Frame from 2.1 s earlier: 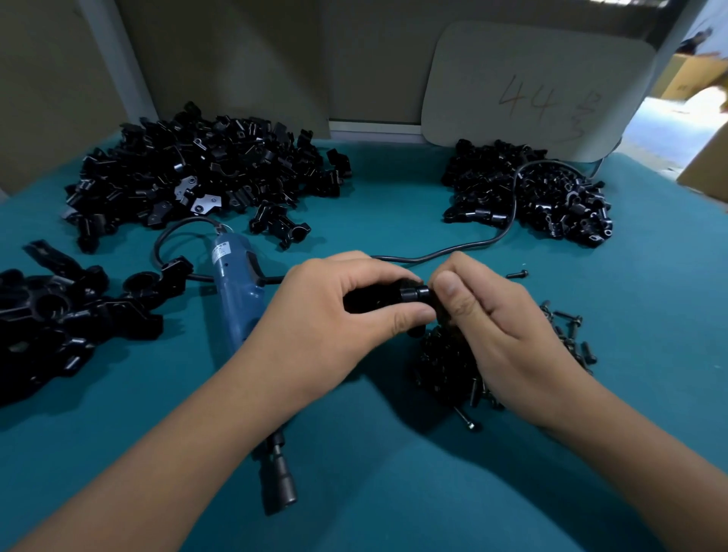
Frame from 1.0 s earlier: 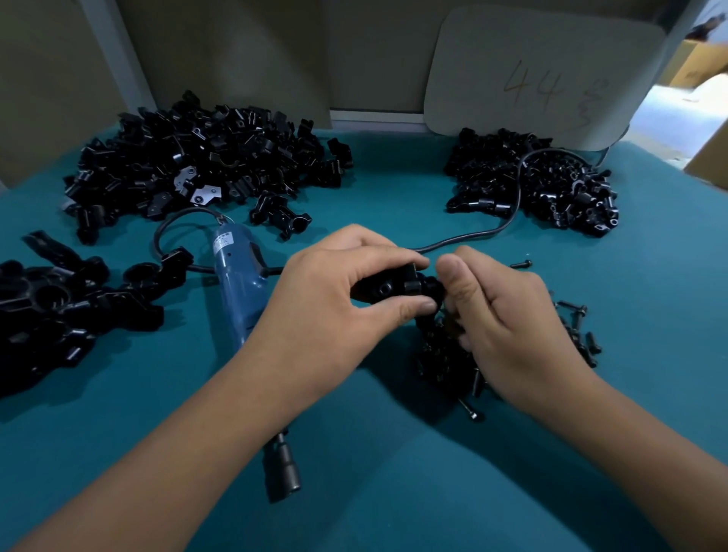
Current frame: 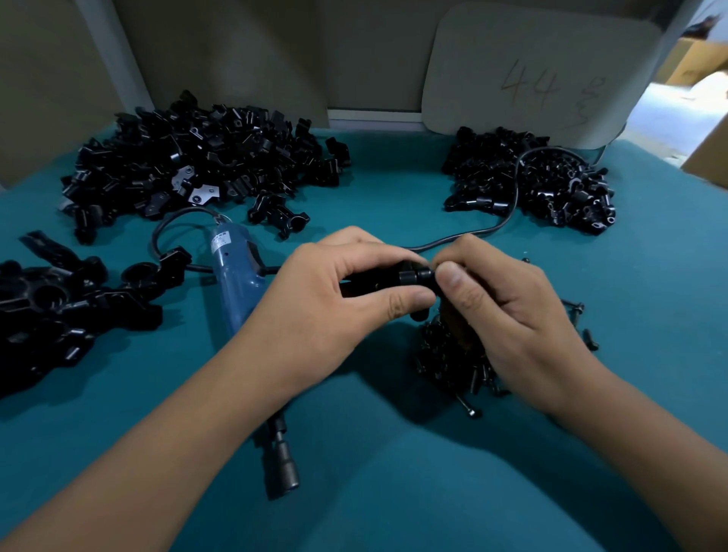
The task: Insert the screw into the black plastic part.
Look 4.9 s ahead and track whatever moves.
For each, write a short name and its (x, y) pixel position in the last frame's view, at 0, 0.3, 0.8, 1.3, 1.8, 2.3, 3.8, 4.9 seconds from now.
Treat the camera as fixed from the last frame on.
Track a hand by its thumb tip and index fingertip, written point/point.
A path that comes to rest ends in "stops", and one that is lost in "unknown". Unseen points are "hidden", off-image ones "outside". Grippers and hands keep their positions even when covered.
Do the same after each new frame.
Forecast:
black plastic clamp: (390, 279) (393, 283) (392, 283) (392, 273) (389, 273) (386, 272) (383, 270) (386, 263)
dark metal screw: hidden hidden (436, 290) (432, 274) (435, 274) (431, 274) (431, 265) (433, 266)
left hand: (426, 295)/(428, 265) (430, 301)/(434, 271) (427, 301)/(430, 260) (427, 296)/(426, 257) (420, 297)/(421, 252) (415, 297)/(413, 258) (423, 288)/(406, 264) (416, 285)/(405, 256)
right hand: (441, 262)/(437, 291) (449, 258)/(470, 318) (452, 250)/(448, 298) (442, 262)/(440, 282) (435, 278)/(441, 281) (433, 278)/(435, 275) (430, 269)/(429, 258) (438, 272)/(443, 262)

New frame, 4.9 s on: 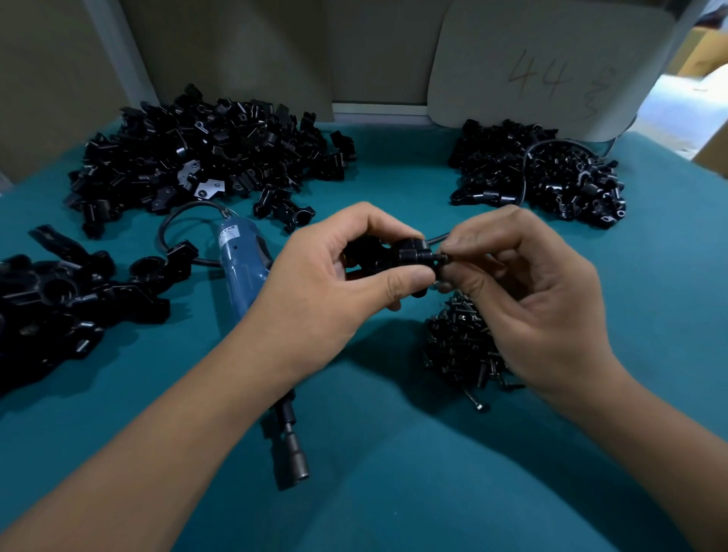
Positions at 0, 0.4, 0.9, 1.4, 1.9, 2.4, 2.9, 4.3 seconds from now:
left hand: (424, 278)/(413, 249) (424, 276)/(416, 244) (421, 275)/(416, 248) (422, 271)/(422, 245) (429, 282)/(421, 248) (428, 273)/(428, 253) (421, 278)/(422, 246) (420, 269)/(421, 249)
right hand: (446, 265)/(450, 255) (444, 264)/(451, 256) (447, 258)/(447, 255) (448, 255)/(454, 247) (448, 252)/(449, 268) (456, 248)/(453, 276) (445, 266)/(448, 247) (447, 254)/(448, 234)

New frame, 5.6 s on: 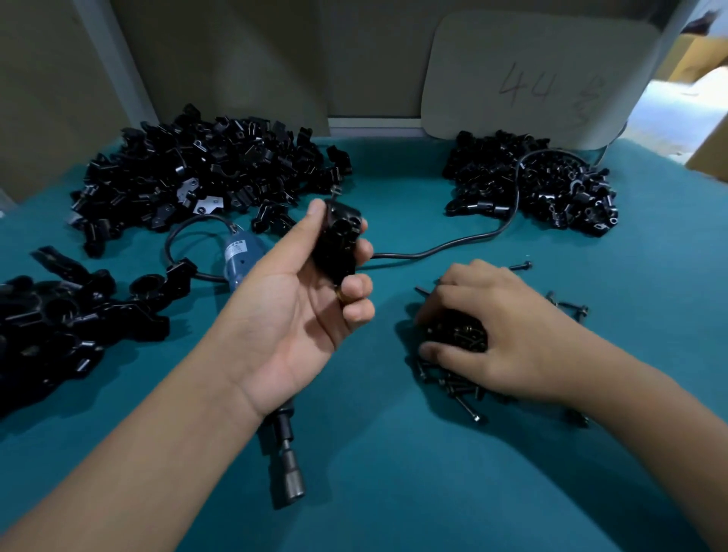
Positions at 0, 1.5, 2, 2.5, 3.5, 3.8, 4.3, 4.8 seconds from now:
black plastic clamp: (338, 241) (376, 282) (386, 298) (381, 287) (404, 273) (405, 280) (407, 278) (411, 289)
dark metal screw: (336, 192) (395, 244) hidden hidden hidden hidden hidden hidden
dark metal screw: hidden (411, 264) (416, 267) (411, 262) (431, 261) (429, 273) (432, 272) (434, 282)
left hand: (329, 205)/(369, 227) (386, 237)/(412, 266) (401, 248)/(396, 315) (385, 239)/(397, 299) (421, 279)/(441, 276) (433, 294)/(430, 309) (430, 297)/(437, 299) (438, 306)/(448, 319)
right hand: (421, 343)/(425, 326) (423, 269)/(458, 239) (429, 262)/(481, 252) (427, 273)/(430, 246) (438, 259)/(437, 253) (437, 272)/(438, 264) (438, 280)/(440, 258) (439, 280)/(437, 282)

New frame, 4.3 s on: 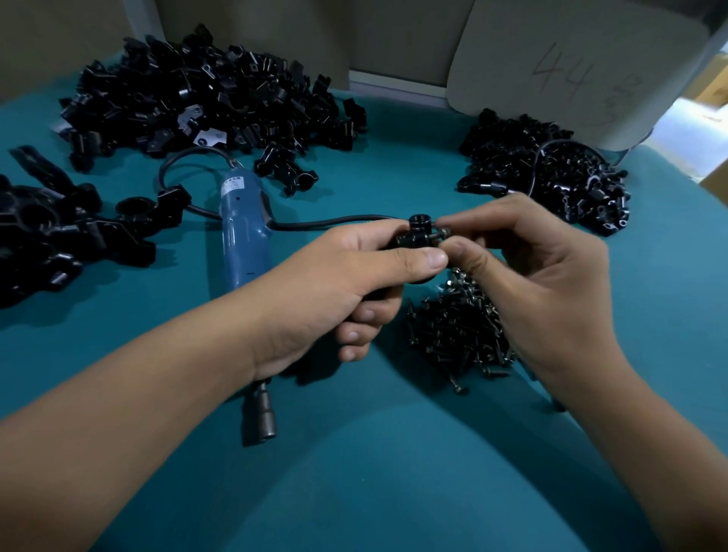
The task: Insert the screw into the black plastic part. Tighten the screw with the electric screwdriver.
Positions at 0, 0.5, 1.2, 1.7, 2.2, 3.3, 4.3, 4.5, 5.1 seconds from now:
black plastic clamp: (414, 238) (417, 249) (429, 270) (423, 254) (422, 253) (396, 183) (437, 217) (436, 230) (426, 254)
blue electric screwdriver: (248, 259) (248, 259) (248, 259) (248, 259) (248, 259) (248, 259) (228, 176) (219, 144) (226, 157)
dark metal screw: hidden hidden hidden hidden hidden (386, 150) (402, 206) (397, 218) (385, 238)
dark metal screw: (441, 236) (441, 247) (458, 279) hidden hidden (435, 159) (432, 182) hidden hidden
left hand: (436, 260)/(440, 266) (443, 269)/(450, 286) (454, 288)/(451, 292) (444, 286)/(433, 289) (447, 283)/(426, 303) (420, 211)/(409, 227) (178, 125)/(255, 139) (162, 99)/(238, 115) (187, 101)/(245, 126)
right hand: (446, 245)/(452, 222) (447, 245)/(444, 248) (465, 226)/(481, 291) (459, 227)/(464, 272) (458, 230)/(458, 263) (420, 180)/(383, 207) (406, 220)/(420, 162) (389, 241)/(400, 198) (370, 265)/(409, 232)

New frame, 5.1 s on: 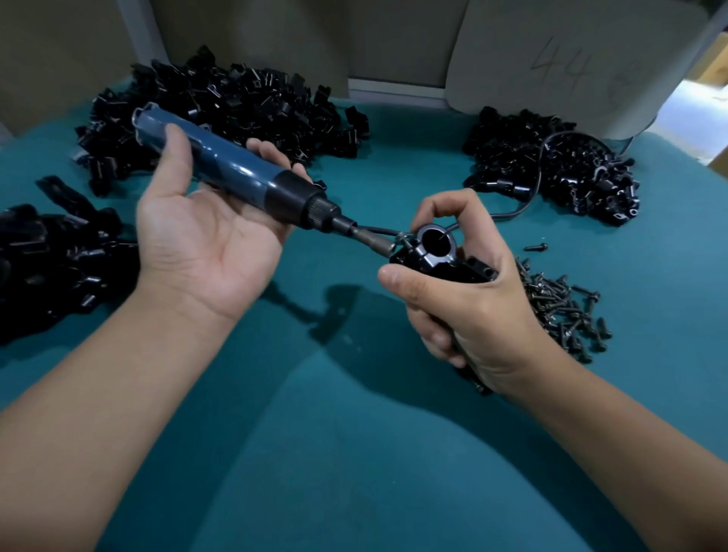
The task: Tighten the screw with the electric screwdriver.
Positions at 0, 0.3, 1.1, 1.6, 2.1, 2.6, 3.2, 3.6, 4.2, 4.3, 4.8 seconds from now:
black plastic clamp: (440, 256) (437, 258) (436, 274) (423, 269) (423, 270) (425, 266) (424, 270) (428, 273) (426, 242) (423, 232) (443, 234)
blue electric screwdriver: (241, 174) (241, 176) (245, 177) (250, 182) (250, 183) (253, 184) (256, 184) (258, 186) (233, 189) (229, 181) (227, 178)
dark metal screw: (399, 242) (397, 250) (395, 270) (402, 264) (403, 262) (404, 264) (405, 269) (412, 271) hidden hidden hidden
dark metal screw: hidden hidden hidden hidden hidden hidden hidden hidden (400, 213) (403, 205) (415, 207)
left hand: (201, 124)/(255, 142) (203, 128)/(256, 144) (211, 130)/(261, 148) (217, 134)/(265, 149) (217, 135)/(265, 148) (221, 135)/(269, 149) (232, 135)/(271, 152) (239, 139)/(277, 157) (200, 138)/(241, 155) (195, 132)/(234, 151) (189, 130)/(233, 150)
right hand: (386, 270)/(422, 235) (378, 277)/(416, 236) (381, 289)/(410, 252) (422, 225)/(415, 254) (427, 231)/(417, 253) (427, 244)/(414, 248) (426, 243)/(414, 253) (434, 246)/(418, 254) (396, 250)/(388, 231) (408, 231)/(389, 228) (404, 244)/(408, 218)

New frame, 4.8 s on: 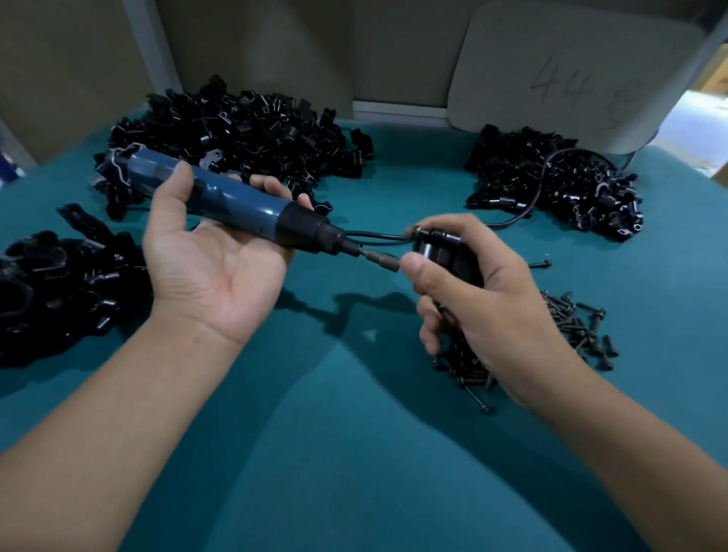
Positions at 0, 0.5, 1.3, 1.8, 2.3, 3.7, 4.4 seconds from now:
black plastic clamp: (447, 256) (445, 279) (452, 257) (445, 254) (456, 274) stops
blue electric screwdriver: (239, 206) (254, 204) (259, 209) (253, 207) (263, 205) (276, 213) (279, 213)
dark metal screw: (419, 231) (432, 260) (437, 233) (419, 231) (424, 273) (433, 283) (434, 282)
left hand: (204, 162)/(244, 178) (217, 158)/(263, 174) (232, 164)/(273, 176) (218, 159)/(259, 171) (236, 158)/(280, 174) (262, 167)/(296, 187) (261, 166)/(296, 186)
right hand: (409, 267)/(412, 241) (392, 286)/(411, 283) (418, 262)/(412, 233) (417, 263)/(428, 234) (420, 287)/(428, 265) (424, 293)/(438, 265) (431, 293)/(436, 264)

